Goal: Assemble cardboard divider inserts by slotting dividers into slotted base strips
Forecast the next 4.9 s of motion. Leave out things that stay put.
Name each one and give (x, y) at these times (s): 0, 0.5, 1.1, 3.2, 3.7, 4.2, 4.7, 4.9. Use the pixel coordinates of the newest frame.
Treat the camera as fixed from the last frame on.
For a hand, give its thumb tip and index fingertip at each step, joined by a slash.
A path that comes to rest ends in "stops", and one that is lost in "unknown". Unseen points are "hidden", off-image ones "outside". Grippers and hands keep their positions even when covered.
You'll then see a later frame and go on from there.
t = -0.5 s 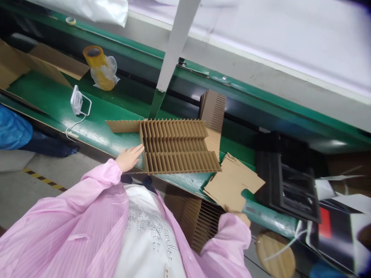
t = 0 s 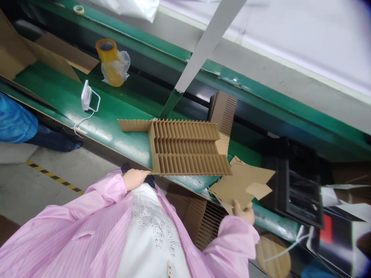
cardboard divider grid assembly: (187, 148) (205, 157) (192, 148) (183, 148) (165, 144) (164, 144) (168, 148) (150, 132)
notched cardboard divider: (241, 185) (183, 143) (160, 145) (149, 147) hidden hidden hidden hidden
notched cardboard divider: hidden hidden hidden (247, 187) (247, 187) (243, 188) (275, 180) (166, 120)
left hand: (145, 177)/(150, 174) (149, 176)/(150, 175) (149, 176)/(151, 175) (131, 178)/(136, 171) (103, 137)/(104, 139) (102, 136)/(104, 132) (114, 144)/(118, 142) (118, 145)/(121, 146)
right hand: (239, 196)/(239, 199) (184, 193)/(190, 184) (167, 180)/(171, 172) (234, 171)/(227, 168) (203, 180)/(198, 177) (236, 201)/(246, 206) (236, 203)/(242, 206) (154, 162)/(167, 162)

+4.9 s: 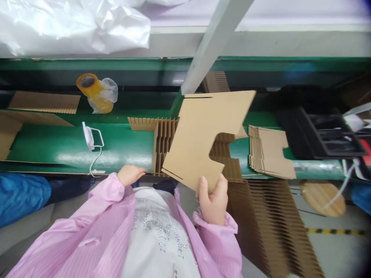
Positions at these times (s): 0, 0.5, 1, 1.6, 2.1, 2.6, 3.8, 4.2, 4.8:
cardboard divider grid assembly: (165, 144) (200, 149) (192, 150) (191, 149) (190, 150) (189, 150) (202, 149) stops
notched cardboard divider: (200, 135) (151, 143) (145, 142) (143, 145) (143, 144) (143, 145) hidden hidden hidden
notched cardboard divider: (274, 152) (274, 152) (274, 152) (274, 152) (274, 152) (274, 152) (274, 152) (274, 152) (365, 152)
left hand: (144, 173)/(146, 172) (147, 173)/(147, 173) (147, 174)/(147, 174) (147, 173)/(148, 173) (147, 173)/(148, 174) (147, 174)/(148, 174) (122, 151)/(122, 152) unknown
right hand: (202, 180)/(211, 172) (162, 178)/(172, 167) (156, 171)/(162, 160) (155, 170)/(160, 159) (155, 170)/(160, 158) (154, 168)/(160, 152) unknown

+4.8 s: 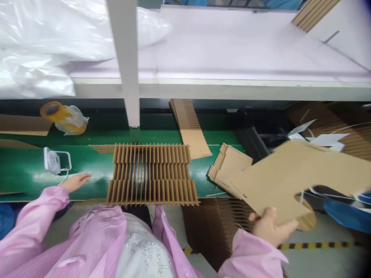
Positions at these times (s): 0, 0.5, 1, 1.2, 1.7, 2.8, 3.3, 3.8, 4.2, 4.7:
cardboard divider grid assembly: (152, 175) (152, 175) (144, 177) (144, 177) (145, 177) (147, 175) (144, 179) (149, 178) (143, 181) (143, 181)
notched cardboard divider: (287, 178) (134, 174) (119, 169) (120, 167) (121, 168) (113, 170) hidden hidden hidden hidden
stack of notched cardboard dividers: hidden (231, 171) (231, 171) (231, 171) (231, 171) (231, 171) (231, 171) (238, 171) (241, 178) (125, 177)
left hand: (92, 178)/(92, 179) (105, 202)/(111, 199) (108, 203)/(112, 201) (108, 202)/(112, 201) (108, 202)/(112, 201) (102, 177)/(115, 173) (93, 181)/(109, 177) (94, 184)/(112, 175) (112, 181)/(123, 173) (71, 189)/(91, 184)
right hand: (268, 206)/(279, 211) (121, 225)/(132, 215) (106, 207)/(119, 196) (108, 203)/(120, 193) (109, 203)/(121, 193) (194, 198)/(194, 191) unknown

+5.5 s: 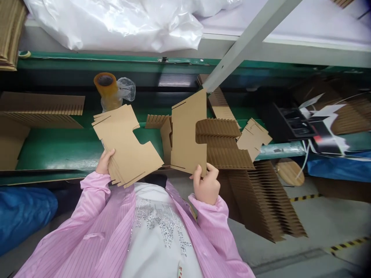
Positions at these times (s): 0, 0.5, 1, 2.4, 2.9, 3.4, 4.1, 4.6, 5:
stack of notched cardboard dividers: (125, 147) (121, 146) (125, 146) (127, 150) (126, 149) (129, 153) (130, 153) (131, 152) (136, 151)
notched cardboard divider: (187, 133) (180, 135) (174, 135) (168, 142) (167, 142) (167, 142) (165, 143) (163, 134) (162, 132)
left hand: (115, 149)/(114, 144) (110, 150)/(110, 146) (114, 149)/(114, 145) (116, 154)/(116, 149) (116, 154)/(115, 148) (119, 156)/(119, 151) (120, 156)/(121, 151) (122, 155)/(122, 151) (126, 154)/(125, 150)
right hand: (198, 167)/(204, 166) (189, 166)/(195, 165) (183, 161)/(187, 162) (176, 159)/(176, 146) (176, 159)/(176, 148) (174, 159)/(176, 148) (172, 165)/(172, 154) (165, 146)/(164, 140) (161, 139)/(162, 138)

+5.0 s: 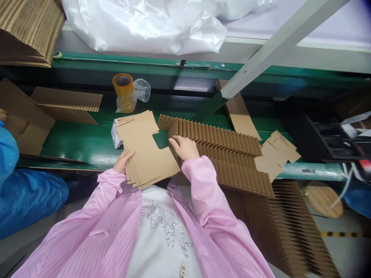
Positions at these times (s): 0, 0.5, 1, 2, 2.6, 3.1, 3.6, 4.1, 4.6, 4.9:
stack of notched cardboard dividers: (144, 150) (134, 144) (128, 147) (128, 151) (129, 151) (129, 151) (130, 151) (129, 151) (129, 152) (135, 153)
notched cardboard divider: hidden (204, 130) (183, 142) (165, 141) (164, 141) (163, 142) (163, 142) (162, 142) (161, 141) (158, 143)
left hand: (135, 150)/(134, 146) (130, 148)/(128, 145) (123, 150)/(122, 147) (122, 154)/(122, 150) (123, 154)/(122, 150) (123, 154)/(123, 150) (124, 154)/(125, 151) (122, 155)/(122, 151) (123, 154)/(123, 150) (129, 156)/(130, 151)
right hand: (171, 140)/(172, 140) (210, 147)/(217, 143) (198, 156)/(200, 148) (178, 147)/(178, 142) (178, 149)/(178, 145) (177, 149)/(177, 146) (177, 147)/(177, 143) (179, 146)/(178, 143) (171, 149)/(172, 150) (166, 144)/(165, 146)

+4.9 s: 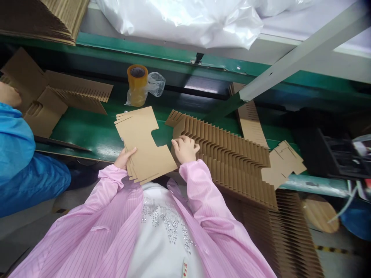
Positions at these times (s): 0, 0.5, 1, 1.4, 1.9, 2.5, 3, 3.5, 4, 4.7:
stack of notched cardboard dividers: (143, 146) (142, 141) (133, 142) (134, 142) stops
notched cardboard divider: hidden (197, 124) (198, 133) (189, 131) (180, 132) (182, 134) (180, 133) stops
left hand: (137, 148)/(137, 144) (137, 146)/(137, 143) (129, 146)/(129, 143) (129, 146)/(129, 143) (129, 147)/(129, 145) stops
right hand: (175, 140)/(173, 143) (206, 140)/(208, 141) (209, 147)/(209, 142) (198, 141)/(198, 138) (186, 140)/(186, 138) (190, 142)/(189, 141) (187, 144)/(184, 143) (186, 143)/(184, 143) (186, 144)/(185, 143) (183, 146)/(182, 145)

